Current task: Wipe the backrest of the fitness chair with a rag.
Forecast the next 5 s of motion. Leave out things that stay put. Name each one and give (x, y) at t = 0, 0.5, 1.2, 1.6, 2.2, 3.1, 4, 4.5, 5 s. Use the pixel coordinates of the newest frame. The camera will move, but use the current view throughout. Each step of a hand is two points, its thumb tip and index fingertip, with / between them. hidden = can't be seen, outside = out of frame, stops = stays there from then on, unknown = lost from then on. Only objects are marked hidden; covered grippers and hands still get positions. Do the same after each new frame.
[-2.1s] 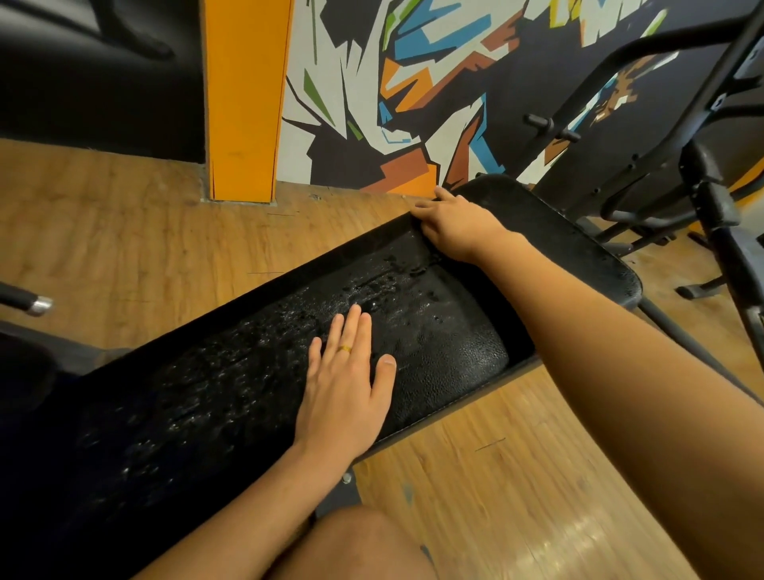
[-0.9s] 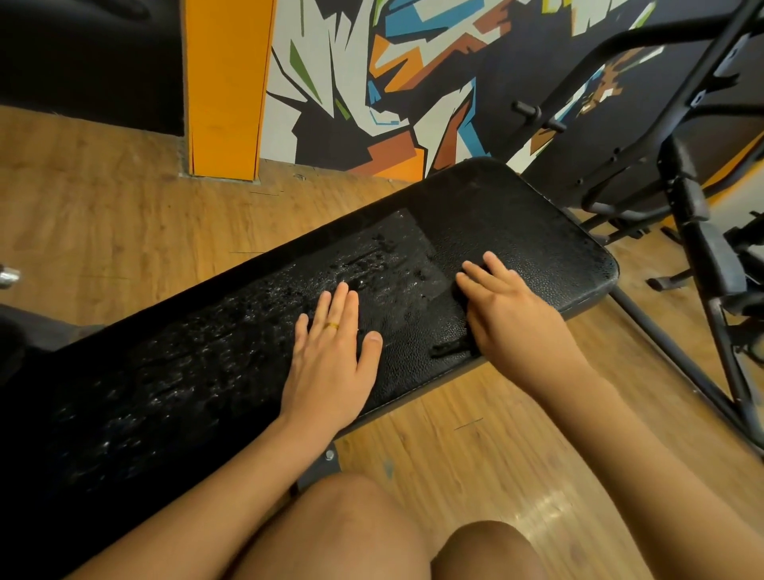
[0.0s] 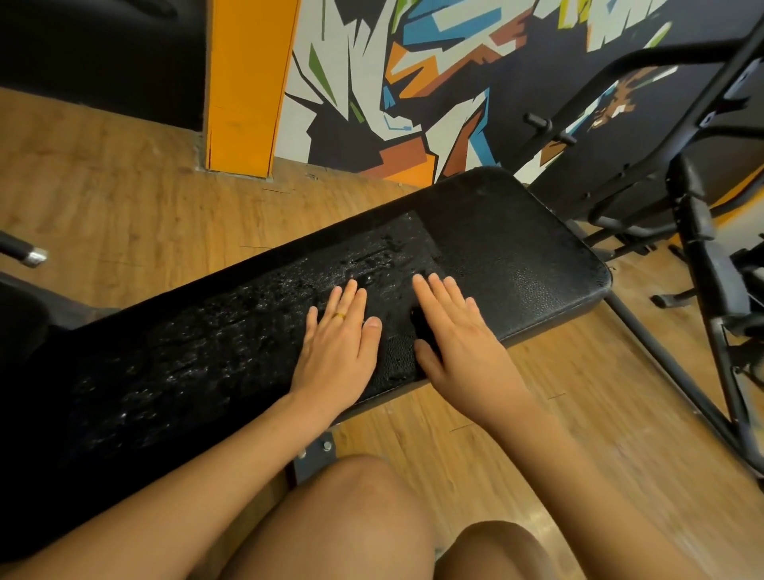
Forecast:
dark gray rag with purple trim: (424, 329) (443, 339) (431, 341) (424, 342) (367, 353) (290, 395) (276, 391) (211, 415) (175, 427)
left hand: (372, 314)/(361, 285) (431, 326)/(405, 287) (493, 338)/(445, 294) (421, 351)/(404, 301) (363, 352)/(355, 316) (288, 395)/(276, 354) (266, 394)/(256, 355) (205, 419)/(192, 383) (168, 433)/(157, 397)
right hand: (418, 337)/(420, 274) (423, 366)/(449, 286) (472, 263)/(463, 239) (471, 263)/(463, 239) (470, 264)/(464, 241) (374, 313)/(375, 279) stops

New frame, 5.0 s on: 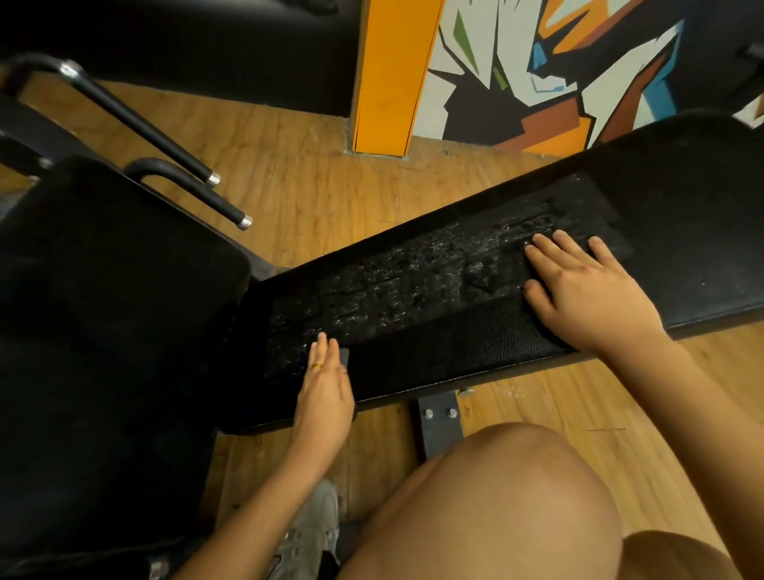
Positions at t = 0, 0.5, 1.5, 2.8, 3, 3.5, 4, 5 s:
dark gray rag with purple trim: (343, 360) (349, 364) (288, 371) (265, 354) (261, 376) (273, 298) (261, 368) (271, 384)
left hand: (339, 363)/(330, 334) (342, 370)/(334, 334) (284, 372)/(274, 348) (264, 356)/(263, 330) (260, 373)/(258, 347) (272, 295)/(270, 281) (259, 366)/(257, 339) (268, 383)/(265, 351)
right hand: (529, 280)/(532, 248) (478, 304)/(482, 261) (473, 306)/(482, 271) (434, 330)/(446, 293) stops

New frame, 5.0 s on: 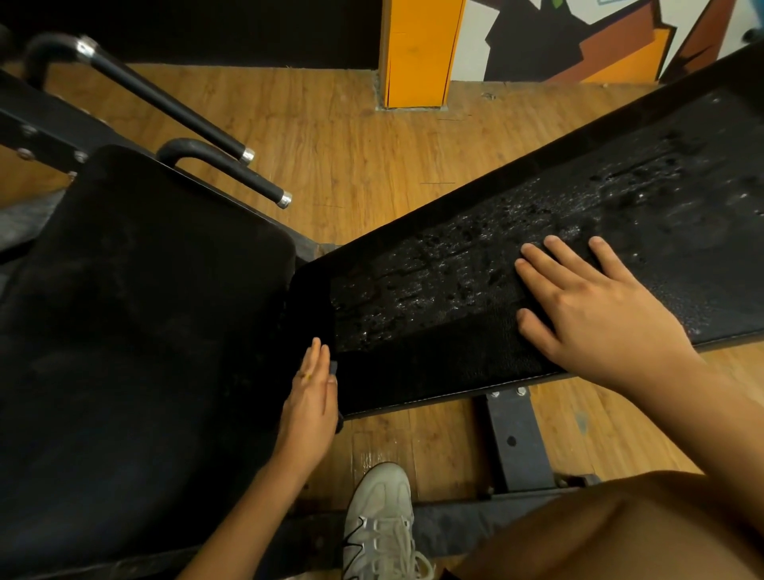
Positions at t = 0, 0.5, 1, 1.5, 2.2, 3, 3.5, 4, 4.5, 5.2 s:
dark gray rag with purple trim: (332, 374) (330, 274) (328, 342) (331, 353) (334, 283) (339, 285) (345, 342) (343, 304) (348, 306) (350, 294)
left hand: (329, 374)/(322, 340) (330, 273)/(327, 253) (334, 343)/(325, 304) (332, 358)/(333, 327) (330, 285)/(328, 263) (335, 283)/(330, 263) (341, 345)/(335, 311) (342, 307)/(333, 284) (344, 312)/(340, 282) (348, 289)/(343, 270)

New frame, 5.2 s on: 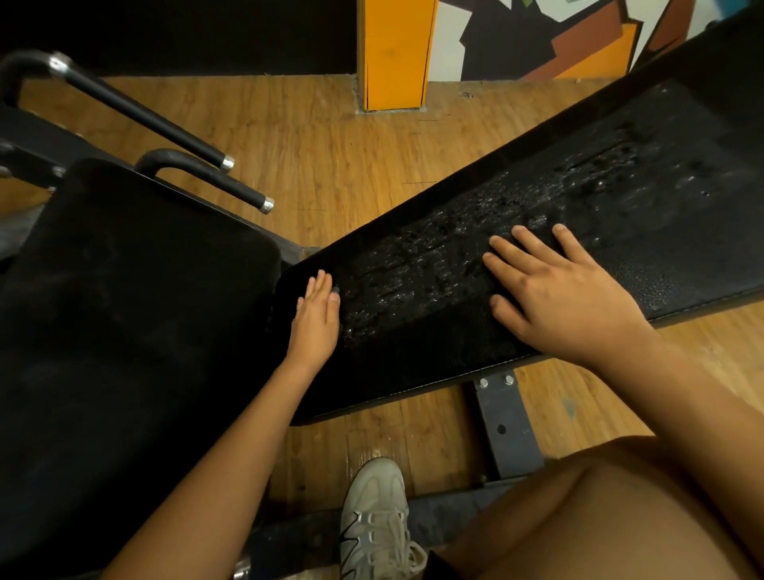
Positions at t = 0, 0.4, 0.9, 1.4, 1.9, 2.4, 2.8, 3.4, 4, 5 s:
dark gray rag with purple trim: (334, 294) (321, 272) (333, 312) (337, 264) (338, 327) (344, 271) (345, 320) (349, 299) (393, 337) (411, 338)
left hand: (331, 289)/(326, 271) (331, 268)/(315, 248) (329, 314)/(326, 289) (335, 263)/(331, 246) (341, 338)/(340, 304) (345, 273)/(344, 252) (345, 326)/(343, 298) (348, 299)/(346, 275) (393, 341)/(390, 305) (403, 337)/(377, 296)
right hand: (495, 296)/(496, 259) (495, 296)/(495, 258) (495, 297)/(497, 259) (495, 296)/(495, 260) (496, 296)/(496, 260) (495, 296)/(495, 261) (495, 297)/(495, 261) (495, 295)/(496, 260) (495, 296)/(494, 260) (466, 318)/(461, 278)

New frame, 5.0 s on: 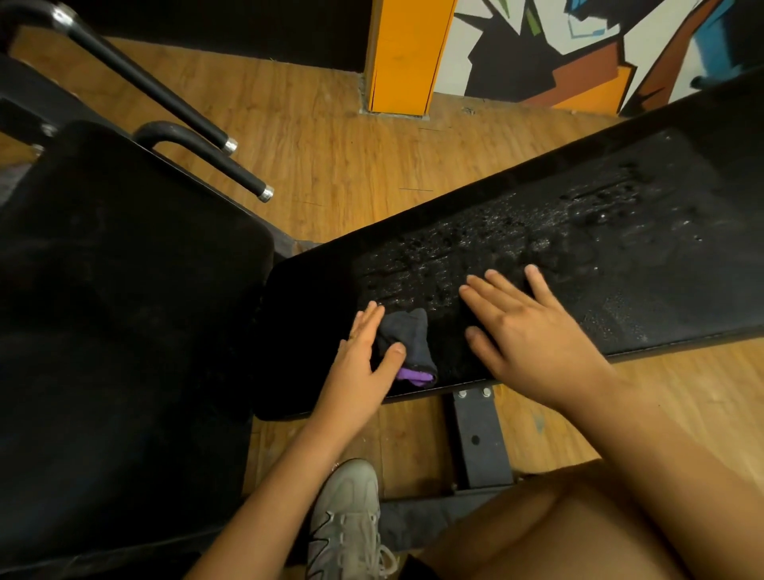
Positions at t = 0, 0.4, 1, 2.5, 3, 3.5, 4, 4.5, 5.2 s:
dark gray rag with purple trim: (407, 344) (388, 339) (386, 332) (531, 300) (580, 278) (636, 269) (674, 259) (734, 239) (729, 229)
left hand: (401, 343)/(378, 300) (336, 334)/(325, 310) (327, 334)/(314, 307) (328, 330)/(315, 305) (331, 328)/(311, 303) (335, 325)/(314, 303) (337, 321)/(314, 300) (490, 324)/(461, 277) (490, 323)/(461, 279)
right hand: (467, 330)/(463, 290) (401, 366)/(404, 337) (375, 371)/(384, 325) (528, 318)/(540, 285) (594, 288)/(596, 257) (654, 284)/(652, 254) (697, 279)/(691, 244) (752, 254)/(744, 230) (759, 250)/(747, 211)

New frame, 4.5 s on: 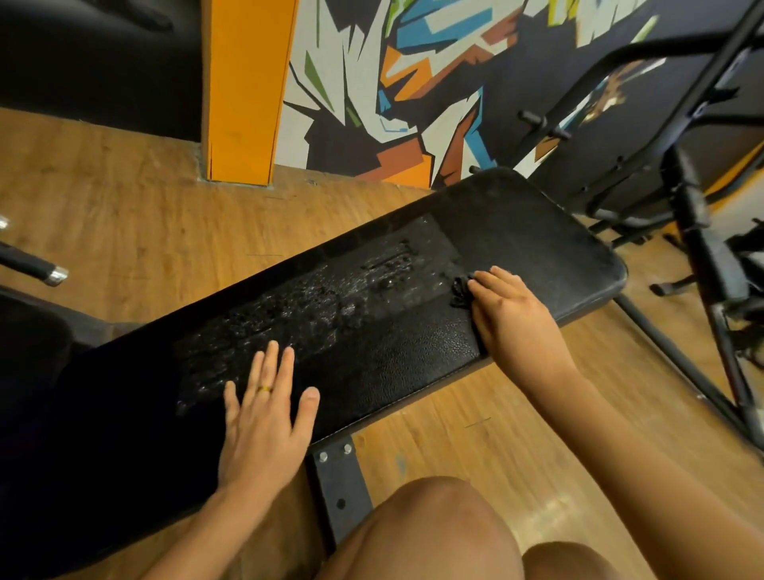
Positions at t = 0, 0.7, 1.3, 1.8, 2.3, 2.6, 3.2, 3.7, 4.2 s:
dark gray rag with purple trim: (467, 293) (464, 286) (451, 264) (440, 257) (425, 233) (449, 276) (431, 298) (404, 312) (390, 321)
right hand: (476, 303)/(472, 286) (481, 299)/(471, 273) (466, 274)/(459, 256) (459, 268)/(449, 243) (442, 240)/(434, 226) (473, 293)/(460, 265) (453, 313)/(442, 286) (423, 340)/(414, 306) (402, 355)/(389, 320)

